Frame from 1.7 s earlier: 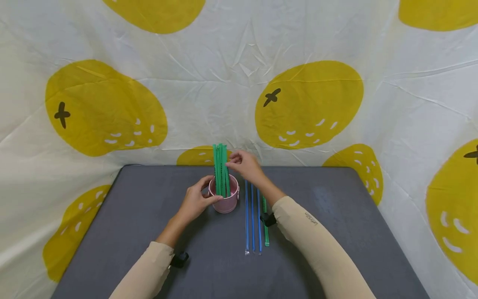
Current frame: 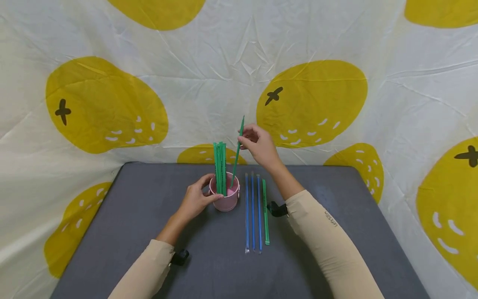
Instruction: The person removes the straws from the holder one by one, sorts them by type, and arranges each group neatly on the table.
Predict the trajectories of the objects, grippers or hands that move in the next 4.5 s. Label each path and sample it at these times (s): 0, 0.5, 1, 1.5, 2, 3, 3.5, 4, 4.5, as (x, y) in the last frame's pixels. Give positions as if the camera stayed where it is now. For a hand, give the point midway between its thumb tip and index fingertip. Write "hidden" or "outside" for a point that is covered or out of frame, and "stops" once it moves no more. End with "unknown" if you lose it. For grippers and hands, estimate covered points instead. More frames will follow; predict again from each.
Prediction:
green wrapped straw: (238, 151) (253, 145) (270, 158) (276, 173) (276, 194) (272, 209) stops
right hand: (243, 135) (260, 129) (277, 141) (281, 153) (282, 172) (276, 190) stops

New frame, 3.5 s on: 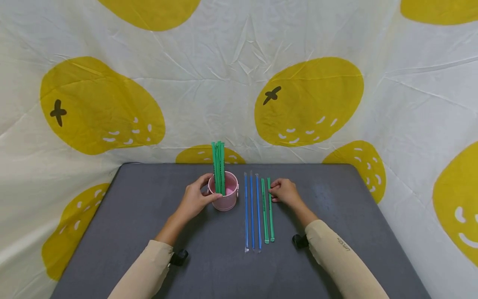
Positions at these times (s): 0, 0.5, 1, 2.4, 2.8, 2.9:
green wrapped straw: (270, 209) (271, 210) (272, 210) (273, 226) stops
right hand: (275, 190) (275, 192) (276, 189) (228, 159) stops

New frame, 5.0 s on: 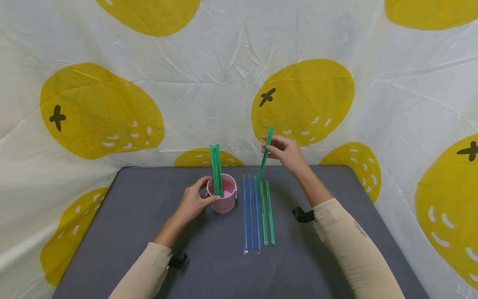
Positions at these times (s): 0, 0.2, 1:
green wrapped straw: (264, 159) (271, 169) (280, 201)
right hand: (268, 143) (274, 150) (284, 178)

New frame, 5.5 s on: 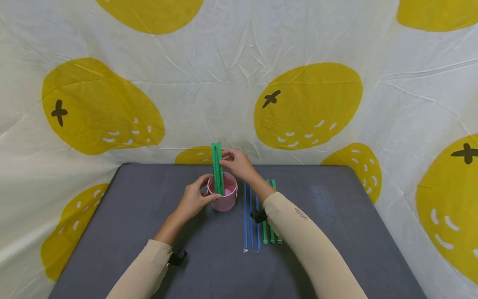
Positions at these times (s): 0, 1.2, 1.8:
green wrapped straw: (220, 169) (233, 156) (255, 147)
right hand: (224, 159) (239, 141) (265, 130)

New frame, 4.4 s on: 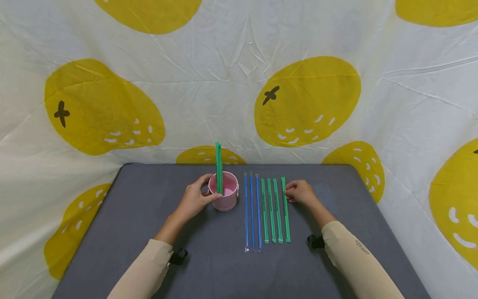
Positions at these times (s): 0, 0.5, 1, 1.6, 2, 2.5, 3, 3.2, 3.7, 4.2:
green wrapped straw: (286, 209) (285, 210) (285, 210) (281, 187) stops
green wrapped straw: hidden hidden hidden hidden hidden hidden (220, 170) (222, 171) (229, 166) (242, 151)
right hand: (290, 192) (288, 193) (288, 190) (264, 172) (240, 163) (225, 159) (223, 160) (224, 160) (233, 151) (249, 136)

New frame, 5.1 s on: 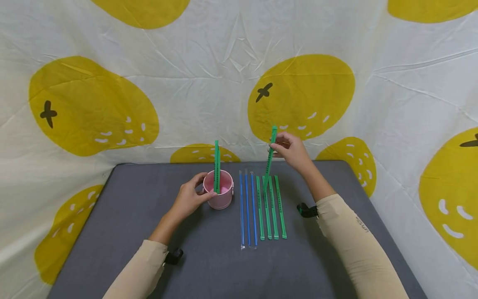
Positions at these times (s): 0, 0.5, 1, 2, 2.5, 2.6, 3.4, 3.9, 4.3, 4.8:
green wrapped straw: (270, 159) (282, 181) (290, 197) (285, 206) (286, 207) (286, 207) (281, 182) stops
right hand: (276, 143) (286, 161) (293, 177) (289, 187) (288, 188) (288, 187) (280, 172) (255, 165) (237, 157) (223, 152)

